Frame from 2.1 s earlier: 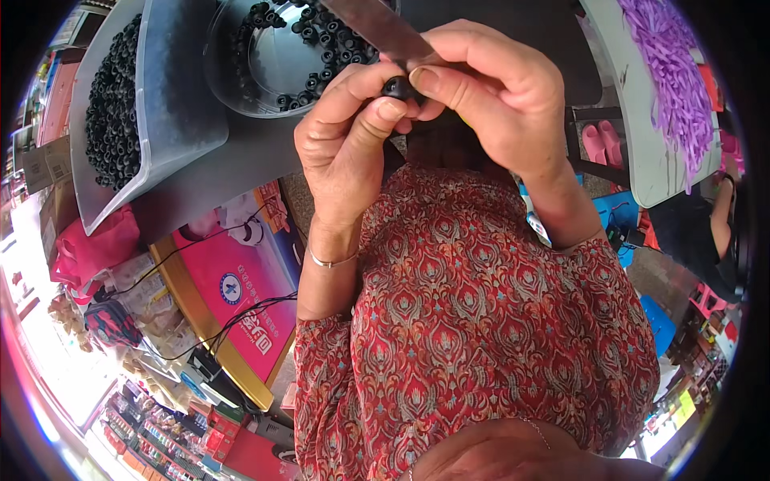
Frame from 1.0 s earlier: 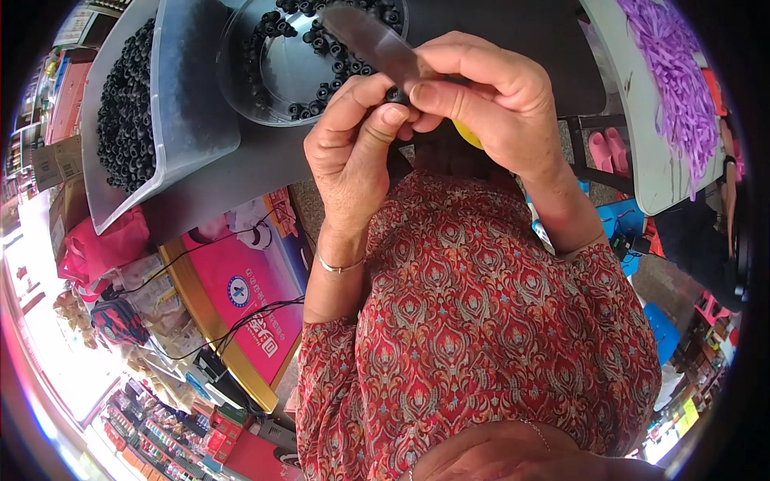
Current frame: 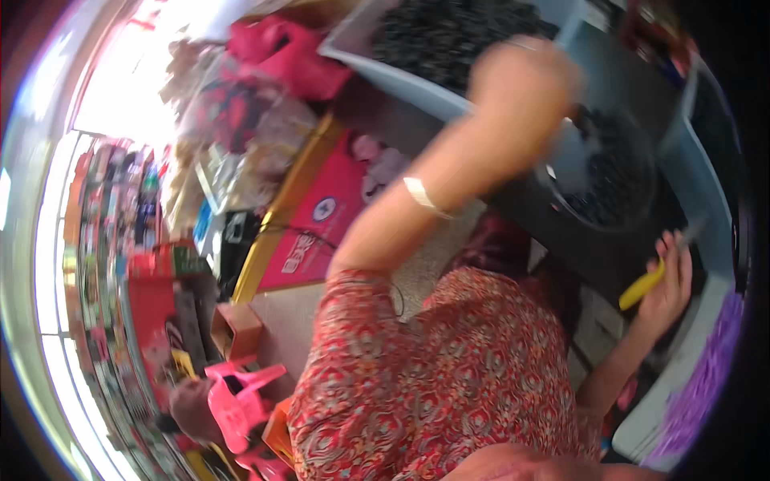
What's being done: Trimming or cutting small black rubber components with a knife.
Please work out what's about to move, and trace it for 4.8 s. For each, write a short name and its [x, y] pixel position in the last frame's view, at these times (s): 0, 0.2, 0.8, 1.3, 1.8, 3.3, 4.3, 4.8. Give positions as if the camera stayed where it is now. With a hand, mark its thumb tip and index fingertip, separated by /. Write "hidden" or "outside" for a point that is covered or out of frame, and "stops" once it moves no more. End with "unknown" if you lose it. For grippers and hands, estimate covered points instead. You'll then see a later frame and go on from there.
yellow-handled knife: [665, 261] [669, 250] [667, 249] [668, 249] [649, 238] [626, 269] [627, 333] [609, 320]
small black rubber cap: hidden hidden hidden hidden [629, 208] [610, 252] [607, 317] [598, 304]
left hand: [547, 96]/[556, 88] [607, 160]/[604, 151] [589, 130]/[584, 129] [648, 171]/[656, 158] [624, 216]/[639, 198] [609, 253]/[619, 254] [597, 325]/[620, 313] [594, 309]/[597, 310]
right hand: [674, 252]/[676, 234] [677, 242]/[678, 222] [675, 240]/[678, 221] [671, 242]/[673, 222] [641, 246]/[653, 219] [621, 277]/[627, 257] [620, 337]/[634, 321] [603, 327]/[615, 309]

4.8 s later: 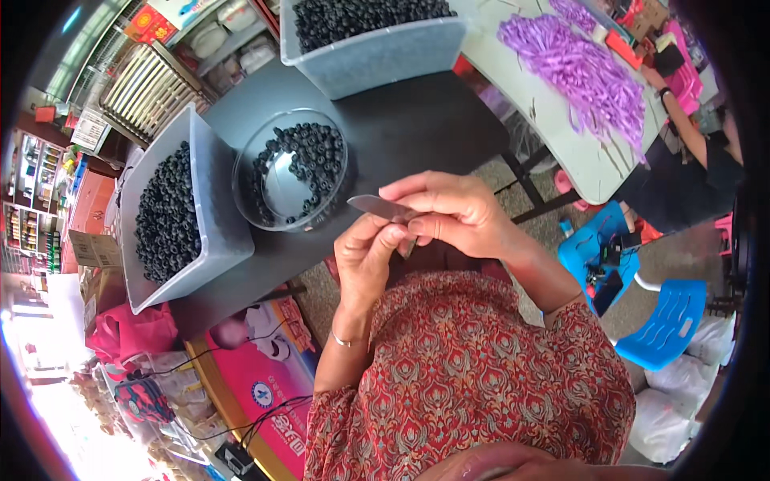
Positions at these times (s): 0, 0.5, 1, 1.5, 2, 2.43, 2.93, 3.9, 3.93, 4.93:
yellow-handled knife: [408, 216] [383, 186] [384, 185] [385, 183] [376, 191] [374, 197] [383, 184] [388, 175] [386, 173] [422, 142]
small black rubber cap: [398, 220] [369, 206] [370, 206] [375, 203] [371, 209] [368, 211] [370, 205] [374, 198] [372, 197] hidden
left hand: [399, 226]/[405, 223] [371, 215]/[371, 190] [376, 221]/[369, 189] [382, 215]/[370, 193] [376, 219]/[366, 198] [375, 221]/[366, 199] [370, 217]/[369, 190] [378, 207]/[380, 182] [377, 207]/[380, 182] [204, 192]/[203, 177]
right hand: [416, 224]/[396, 208] [385, 195]/[365, 182] [389, 196]/[368, 183] [389, 193]/[373, 184] [382, 201]/[366, 191] [382, 207]/[364, 195] [385, 191]/[369, 184] [390, 178]/[372, 171] [389, 178]/[371, 170] [415, 136]/[403, 126]

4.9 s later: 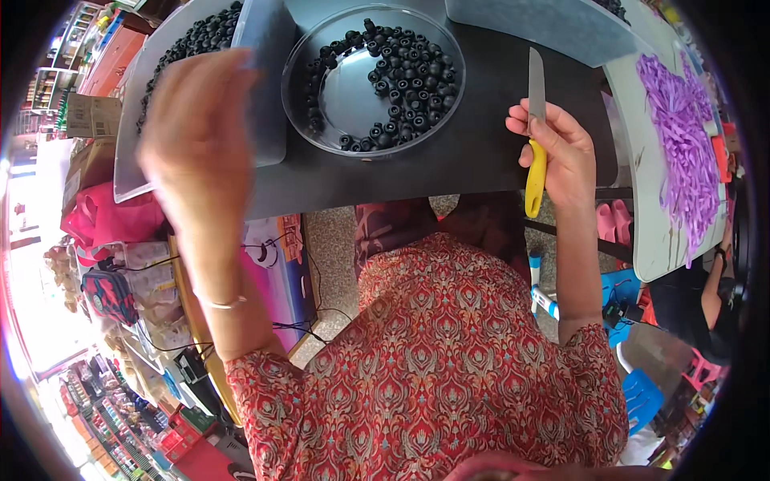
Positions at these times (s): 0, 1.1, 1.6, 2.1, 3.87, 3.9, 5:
yellow-handled knife: [538, 132] [531, 132] [518, 136] [511, 130] [521, 132] [517, 131] [536, 122]
small black rubber cap: hidden [431, 76] [469, 119] [471, 125] [488, 127] [487, 126] [472, 147]
left hand: [239, 79]/[244, 57] [408, 60]/[432, 61] [451, 112]/[475, 96] [469, 141]/[473, 108] [478, 135]/[496, 106] [477, 134]/[493, 104] [466, 160]/[476, 130]
right hand: [536, 121]/[523, 101] [528, 126]/[518, 103] [517, 148]/[510, 111] [509, 144]/[507, 105] [517, 137]/[502, 107] [514, 135]/[502, 105] [526, 116]/[513, 91]

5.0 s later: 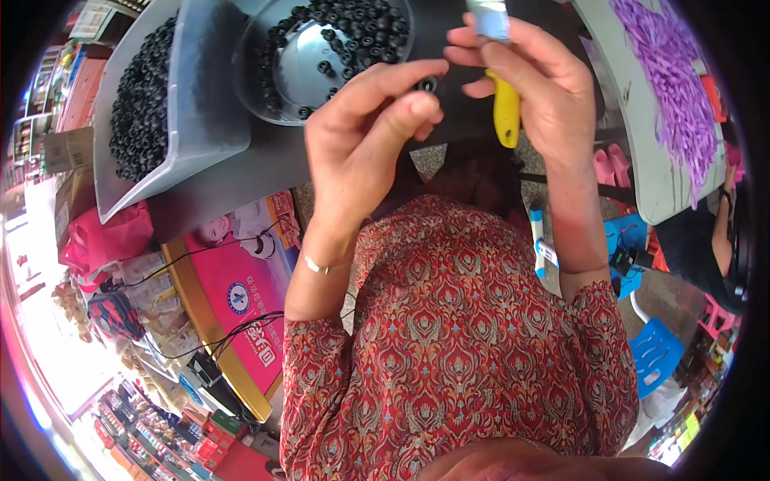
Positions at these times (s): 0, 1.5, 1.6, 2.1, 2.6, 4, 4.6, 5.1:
yellow-handled knife: [498, 54] [464, 100] [463, 106] [476, 133] [460, 139] [445, 108] [460, 97] [463, 95]
small black rubber cap: hidden [323, 56] [361, 84] [441, 128] [427, 136] [423, 118] [438, 114] [443, 113]
left hand: [422, 101]/[427, 67] [324, 63]/[333, 42] [359, 87]/[372, 61] [434, 131]/[443, 111] [427, 147]/[430, 118] [426, 127]/[427, 99] [434, 123]/[440, 99] [437, 120]/[441, 95]
right hand: [485, 48]/[467, 26] [461, 108]/[441, 92] [461, 115]/[443, 94] [468, 142]/[464, 117] [453, 156]/[445, 130] [448, 120]/[431, 90] [460, 110]/[444, 87] [462, 108]/[448, 88]

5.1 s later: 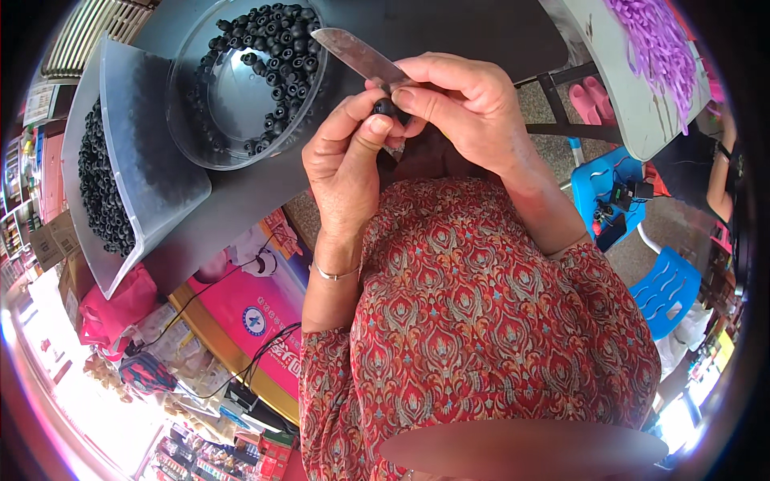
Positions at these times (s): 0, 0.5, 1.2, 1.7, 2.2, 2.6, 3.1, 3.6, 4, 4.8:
yellow-handled knife: [399, 84] [398, 94] [407, 65] [445, 46] [439, 48] [439, 50] [437, 53] [414, 65] [400, 73] [390, 94]
small black rubber cap: [384, 108] [380, 109] [370, 105] [117, 199] hidden hidden hidden hidden hidden hidden
small black rubber cap: hidden hidden hidden hidden hidden hidden [254, 54] [345, 78] [368, 84] [381, 102]
left hand: [379, 119]/[377, 89] [379, 120]/[374, 89] [370, 112]/[382, 84] [132, 197]/[108, 189] [207, 81]/[205, 74] [245, 68]/[244, 51] [255, 68]/[255, 49] [348, 92]/[353, 54] [378, 99]/[371, 57] [382, 114]/[384, 81]
right hand: [401, 99]/[381, 81] [401, 103]/[379, 83] [408, 66]/[382, 47] [439, 38]/[416, 18] [435, 42]/[413, 23] [435, 47]/[413, 27] [432, 49]/[412, 30] [416, 78]/[389, 46] [410, 85]/[383, 56] [402, 97]/[368, 82]

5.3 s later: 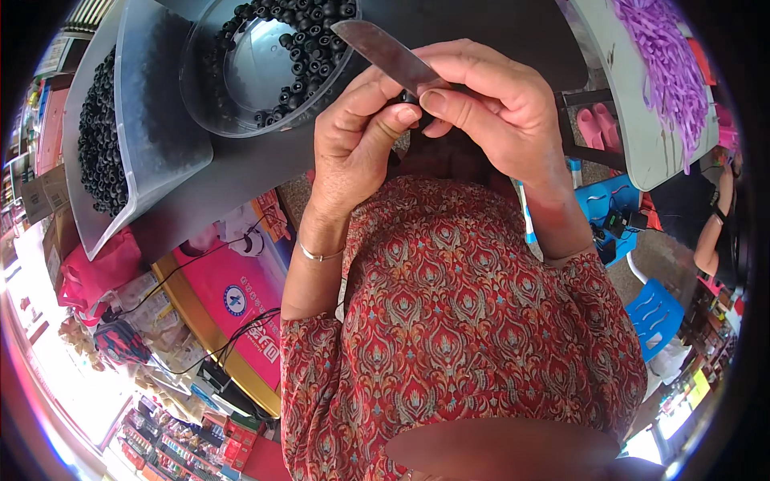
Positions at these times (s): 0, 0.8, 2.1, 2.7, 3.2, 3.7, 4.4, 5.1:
yellow-handled knife: [430, 87] [427, 76] [454, 58] [475, 59] [456, 66] [474, 55] [452, 67] [457, 66]
small black rubber cap: hidden hidden hidden hidden hidden [380, 50] [420, 75] [427, 76]
left hand: [417, 113]/[421, 75] [401, 107]/[409, 70] [204, 70]/[204, 45] [300, 42]/[291, 46] [289, 52]/[285, 52] [384, 65]/[390, 32] [421, 92]/[415, 52] [438, 93]/[432, 56]
right hand: [434, 97]/[410, 72] [433, 86]/[408, 63] [450, 59]/[430, 39] [472, 55]/[453, 36] [451, 66]/[431, 45] [470, 60]/[449, 32] [462, 65]/[441, 30] [450, 66]/[432, 41]

